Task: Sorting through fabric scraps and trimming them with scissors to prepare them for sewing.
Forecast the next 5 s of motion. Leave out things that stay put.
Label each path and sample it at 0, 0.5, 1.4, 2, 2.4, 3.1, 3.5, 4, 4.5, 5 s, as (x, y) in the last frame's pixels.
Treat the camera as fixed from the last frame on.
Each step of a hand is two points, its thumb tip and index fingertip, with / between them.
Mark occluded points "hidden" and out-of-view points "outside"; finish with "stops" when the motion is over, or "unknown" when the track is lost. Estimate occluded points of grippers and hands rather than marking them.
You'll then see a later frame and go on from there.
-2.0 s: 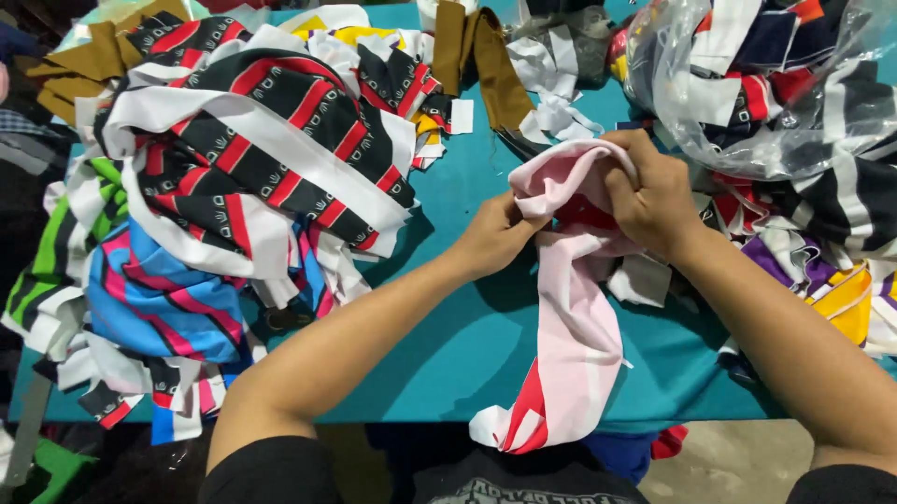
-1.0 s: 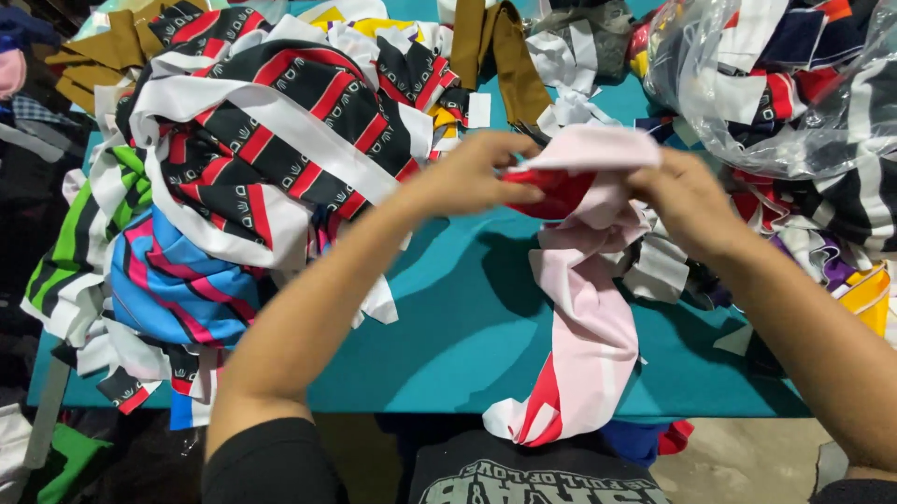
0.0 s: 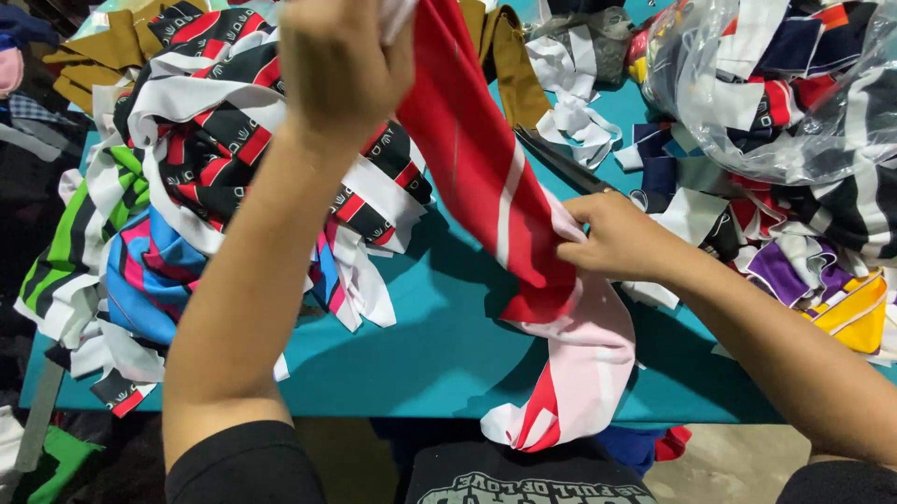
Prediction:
red fabric with white stripes: (530, 245) (539, 242) (483, 204) (473, 232) (463, 214) (489, 196) (478, 196) (465, 178) stops
large black tailor's scissors: (577, 175) (577, 175) (577, 175) (577, 175) (577, 175) (597, 167) (589, 144) (450, 215) (469, 212) (461, 209)
left hand: (420, 19)/outside (403, 77)/(395, 27) (464, 130)/(434, 70) (426, 240)/(446, 182) (382, 127)/(398, 82) (555, 303)/(559, 284) (553, 313)/(568, 301) (534, 236)/(536, 266) (478, 192)/(523, 206) (471, 189)/(513, 206)
right hand: (564, 251)/(562, 254) (596, 243)/(573, 203) (520, 84)/(517, 30) (539, 242)/(541, 218) (571, 229)/(563, 217) (600, 203)/(612, 176) (619, 191)/(632, 161) (537, 239)/(505, 200) (614, 270)/(595, 211) (568, 309)/(581, 268)

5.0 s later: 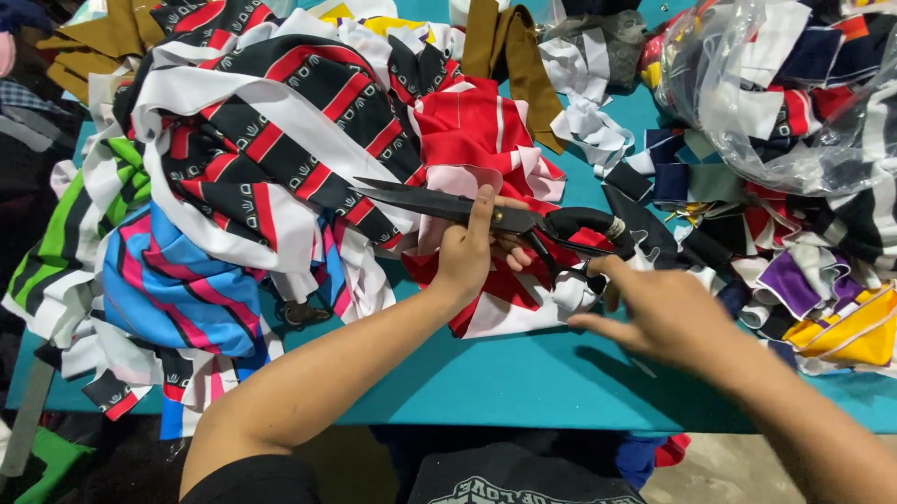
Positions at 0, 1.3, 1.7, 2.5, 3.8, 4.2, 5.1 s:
red fabric with white stripes: (479, 179) (496, 227) (534, 196) (540, 237) (524, 242) (545, 222) (535, 208)
large black tailor's scissors: (505, 218) (604, 195) (680, 153) (655, 192) (709, 161) (730, 157) (706, 153)
left hand: (486, 192)/(527, 210) (454, 236)/(481, 209) (517, 197)/(518, 170) (489, 167)/(487, 133) (503, 112)/(537, 54) (520, 87)/(526, 70) (490, 184)/(487, 160)
right hand: (581, 316)/(594, 275) (591, 263)/(599, 204) (635, 222)/(676, 174) (597, 257)/(617, 215) (608, 244)/(628, 212) (608, 239)/(640, 203) (603, 239)/(644, 194)

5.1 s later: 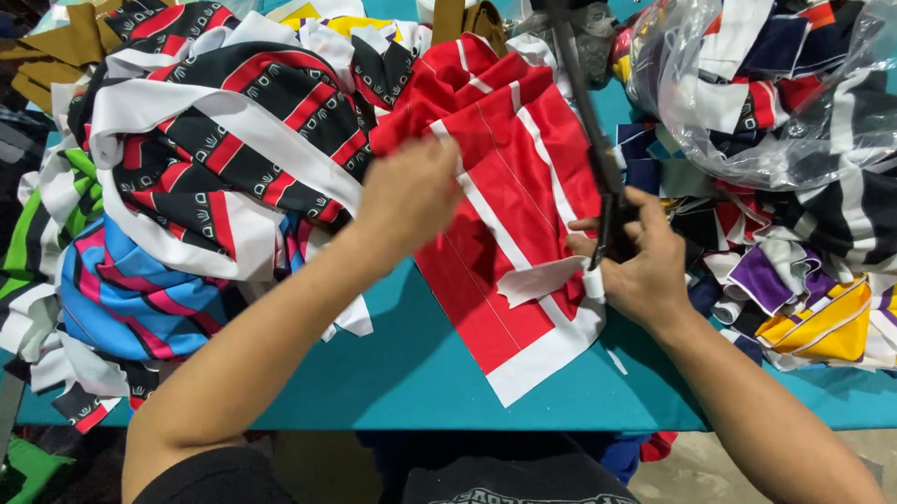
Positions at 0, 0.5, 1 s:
red fabric with white stripes: (498, 210) (488, 187) (481, 178)
large black tailor's scissors: (603, 161) (544, 193) (553, 183)
left hand: (453, 187)/(448, 162) (460, 227)/(441, 206) (470, 248)/(456, 230)
right hand: (566, 240)/(606, 194) (551, 268)/(571, 213) (536, 265)/(567, 209)

